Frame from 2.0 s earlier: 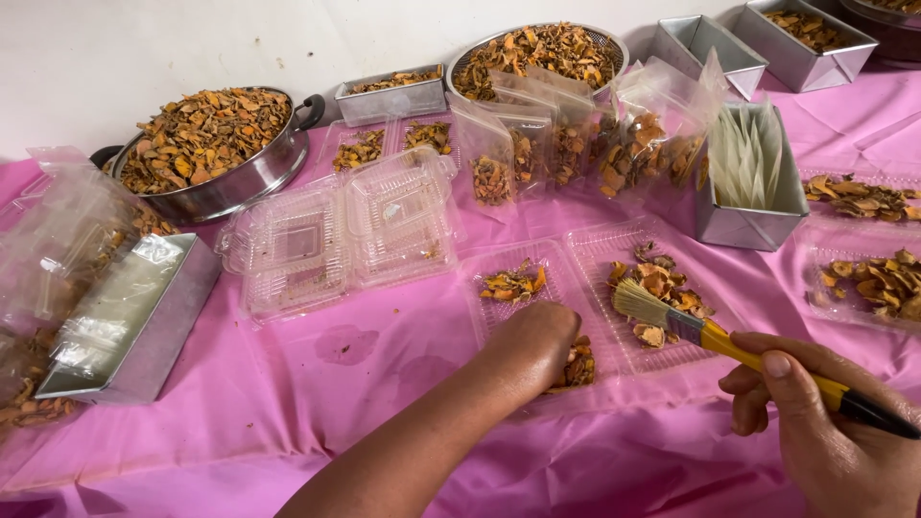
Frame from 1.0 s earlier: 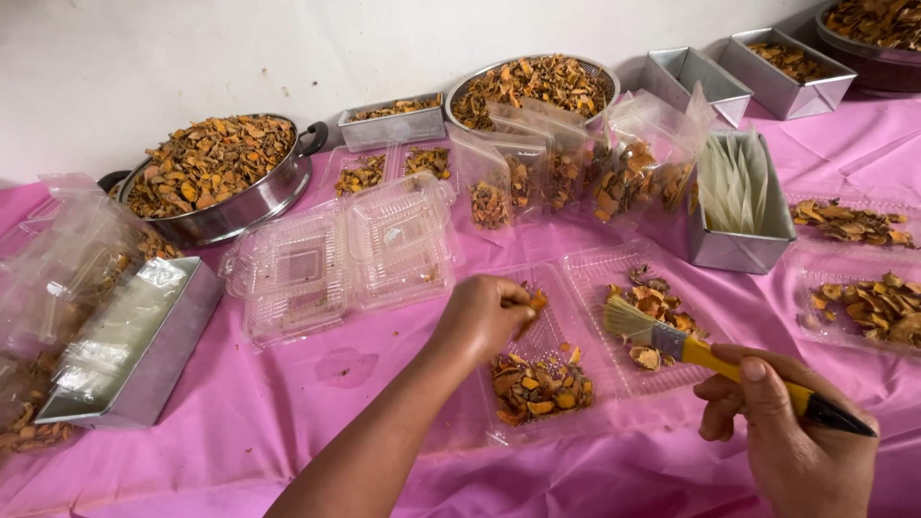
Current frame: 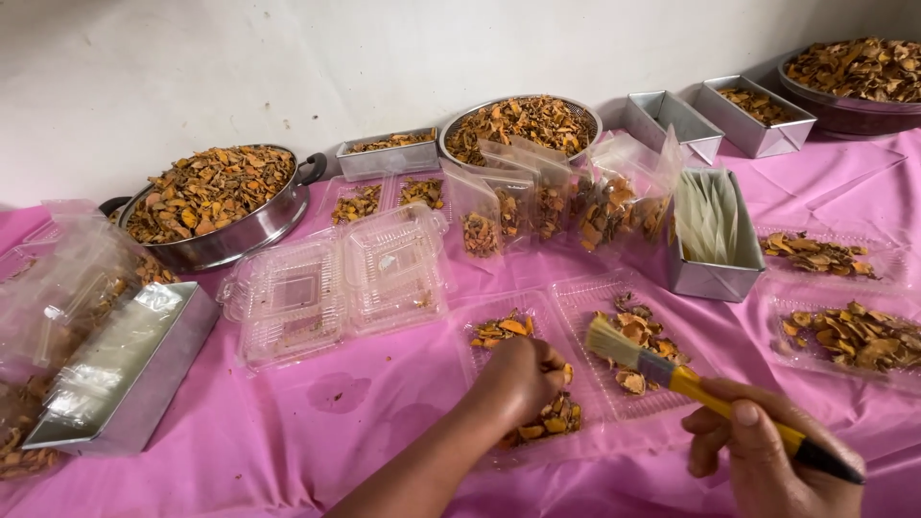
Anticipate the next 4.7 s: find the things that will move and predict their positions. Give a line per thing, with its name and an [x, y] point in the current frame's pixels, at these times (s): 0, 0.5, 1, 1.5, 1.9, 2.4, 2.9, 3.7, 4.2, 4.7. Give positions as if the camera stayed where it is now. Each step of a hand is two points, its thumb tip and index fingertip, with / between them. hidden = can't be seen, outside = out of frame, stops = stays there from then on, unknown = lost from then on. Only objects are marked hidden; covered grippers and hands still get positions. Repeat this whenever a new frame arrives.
yellow-handled paintbrush: [694, 386] [674, 399] [689, 397] [704, 392] [716, 393] [716, 391] [704, 400] [665, 402] [685, 387] [694, 385]
left hand: [564, 378]/[562, 391] [514, 313]/[512, 319] [531, 378]/[533, 400] [548, 379]/[543, 394] [545, 339]/[541, 365] [492, 392]/[511, 405] [482, 404]/[508, 410] [554, 388]/[554, 354] [512, 325]/[517, 303] [493, 335]/[501, 338]
right hand: [737, 408]/[710, 386] [712, 400]/[684, 386] [735, 406]/[711, 386] [747, 402]/[723, 382] [763, 400]/[737, 388] [765, 401]/[739, 388] [750, 410]/[727, 392] [710, 393]/[675, 386] [724, 383]/[698, 374] [736, 384]/[710, 370]

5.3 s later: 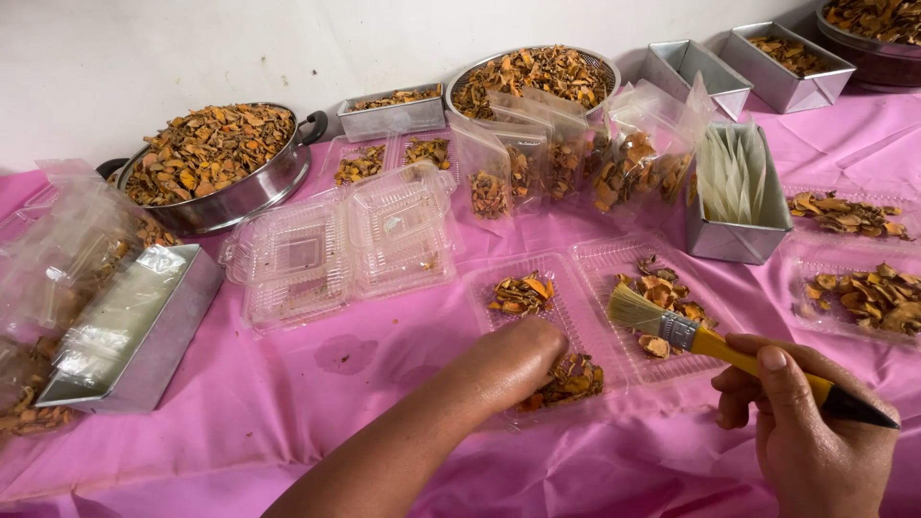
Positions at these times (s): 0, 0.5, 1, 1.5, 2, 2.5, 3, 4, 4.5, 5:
yellow-handled paintbrush: [719, 348] [670, 381] [662, 372] [695, 351] [692, 354] [655, 374] [657, 380] [695, 360] [704, 361] [708, 358]
left hand: [532, 373]/[535, 379] [555, 338]/[561, 328] [556, 346]/[559, 330] [515, 275]/[529, 278] [517, 389]/[540, 397] [555, 354]/[562, 336] [545, 355]/[554, 334] [542, 343]/[561, 354] [573, 399]/[574, 415] [544, 391]/[556, 396]
right hand: [771, 350]/[741, 337] [702, 371]/[670, 365] [706, 362]/[674, 354] [736, 348]/[712, 336] [734, 350]/[710, 342] [697, 368]/[664, 363] [688, 365]/[658, 362] [728, 351]/[702, 348] [740, 356]/[714, 350] [746, 351]/[712, 342]

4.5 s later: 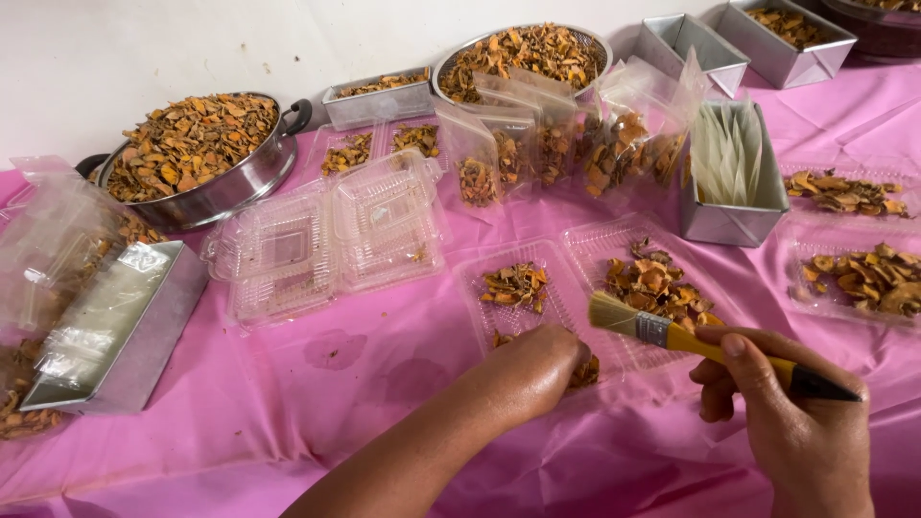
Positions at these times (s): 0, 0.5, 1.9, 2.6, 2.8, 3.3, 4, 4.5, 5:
yellow-handled paintbrush: [695, 342] [699, 340] [661, 353] [691, 334] [716, 331] [705, 337] [700, 342] stops
left hand: [565, 384]/[566, 400] [536, 376]/[548, 382] [545, 336]/[551, 316] [534, 267]/[538, 254] [518, 256]/[541, 244] [512, 371]/[522, 380] [513, 367]/[547, 362] [512, 380]/[535, 389] [523, 369]/[545, 365]
right hand: [732, 337]/[705, 331] [737, 332]/[704, 324] [700, 343]/[671, 334] [727, 332]/[701, 318] [758, 325]/[728, 312] [751, 332]/[723, 319] [746, 338]/[719, 322] [736, 342]/[712, 322] [737, 343]/[714, 326]

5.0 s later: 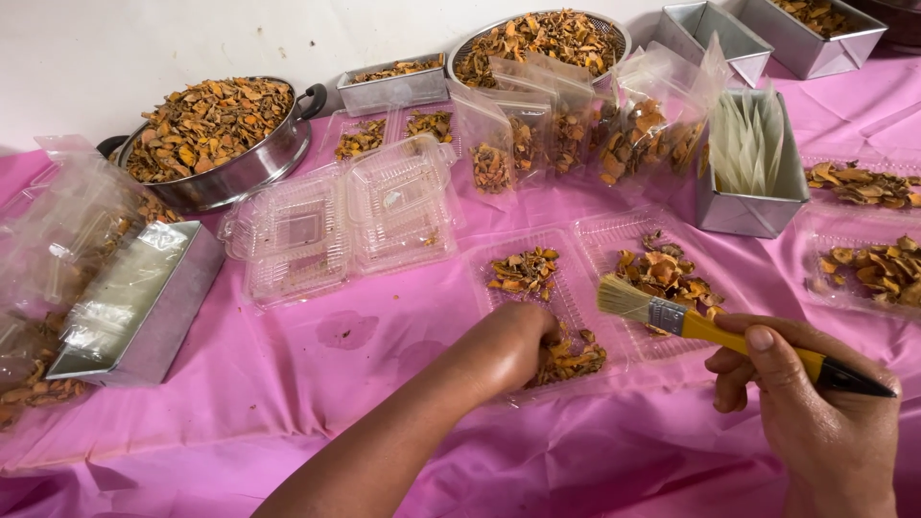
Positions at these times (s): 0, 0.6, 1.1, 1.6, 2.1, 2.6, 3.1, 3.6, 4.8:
yellow-handled paintbrush: [711, 331] [649, 357] [687, 335] [694, 328] [726, 321] [730, 331] [725, 333] [659, 365] [673, 345]
dried orange root slice: hidden [548, 297] [566, 311] [554, 274] hidden hidden hidden hidden hidden
left hand: [534, 353]/[556, 350] [551, 317]/[547, 306] [570, 328]/[566, 314] [559, 291]/[555, 277] [501, 268]/[516, 278] [551, 373]/[556, 381] [540, 360]/[561, 365] [548, 326]/[549, 311] [543, 284]/[542, 272]
right hand: [755, 329]/[732, 312] [682, 352]/[652, 345] [721, 348]/[690, 331] [729, 335]/[705, 324] [773, 326]/[746, 311] [783, 337]/[753, 319] [779, 338]/[746, 321] [689, 355]/[656, 346] [704, 339]/[675, 327]

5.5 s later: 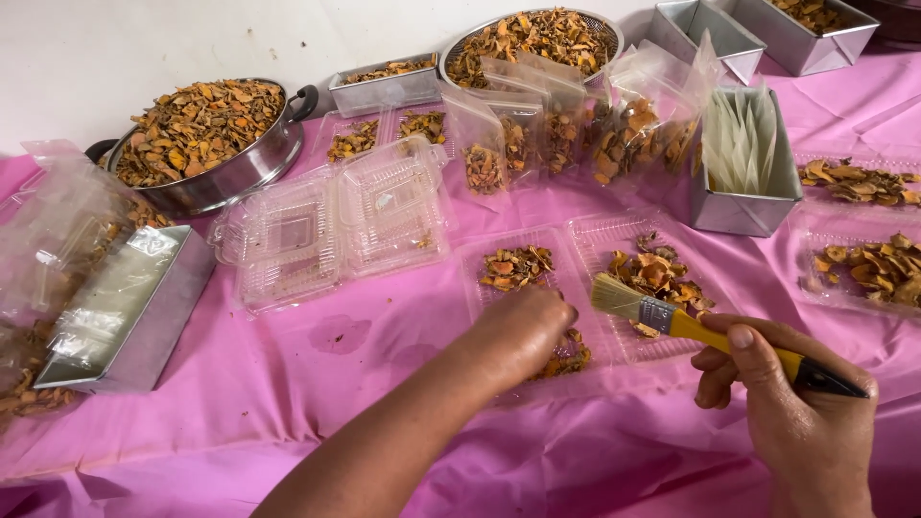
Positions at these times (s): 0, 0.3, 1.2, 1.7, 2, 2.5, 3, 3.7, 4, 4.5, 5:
yellow-handled paintbrush: [699, 331] [691, 333] [628, 334] [625, 332] [625, 331] [682, 321] [668, 369] [697, 347] [709, 343] [691, 350] [685, 346]
left hand: [539, 335]/[548, 344] [566, 351]/[565, 360] [577, 366]/[591, 374] [591, 374]/[586, 390] [586, 368]/[583, 382] [584, 352]/[592, 360] [551, 317]/[557, 310] [526, 256]/[531, 254] [498, 280]/[528, 267] [499, 366]/[523, 370] [521, 378]/[542, 388]
right hand: [738, 328]/[718, 313] [717, 332]/[696, 319] [643, 341]/[629, 327] [641, 340]/[627, 327] [639, 339]/[626, 324] [716, 325]/[692, 311] [705, 349]/[671, 347] [737, 332]/[704, 327] [751, 331]/[720, 325] [732, 341]/[702, 332] [720, 339]/[696, 329]

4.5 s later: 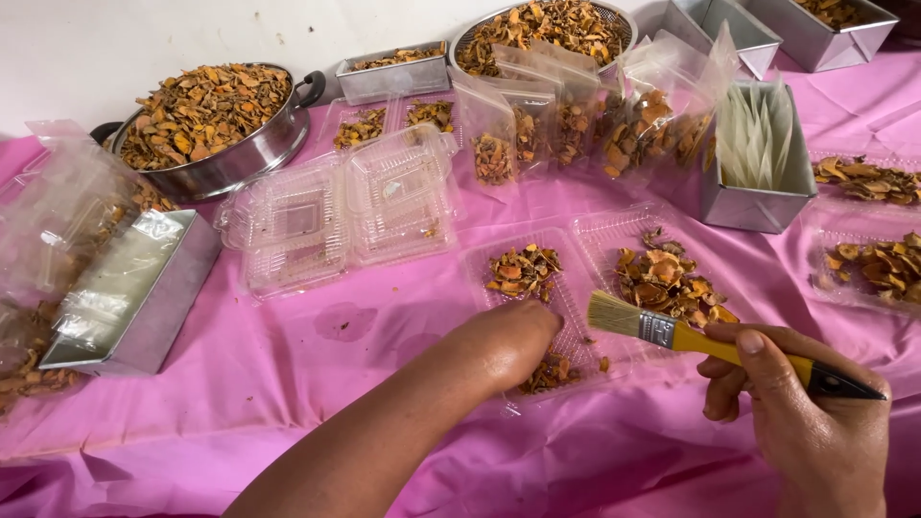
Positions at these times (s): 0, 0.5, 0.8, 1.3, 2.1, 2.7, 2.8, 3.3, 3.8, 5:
yellow-handled paintbrush: [704, 342] [698, 339] [698, 337] [699, 336] [686, 354] [700, 344] [697, 344] [699, 343] [700, 343] [704, 348]
left hand: [506, 355]/[530, 360] [528, 367]/[550, 378] [522, 363]/[558, 380] [537, 349]/[553, 359] [542, 290]/[547, 277] [495, 289]/[520, 302] [502, 278]/[522, 284] [535, 372]/[553, 389] [534, 374]/[545, 385] [524, 255]/[533, 252]
right hand: [747, 334]/[715, 325] [735, 332]/[709, 322] [735, 331]/[711, 320] [742, 332]/[716, 319] [720, 341]/[689, 339] [736, 332]/[706, 325] [732, 333]/[704, 326] [734, 332]/[706, 326] [737, 335]/[714, 327] [738, 335]/[705, 332]

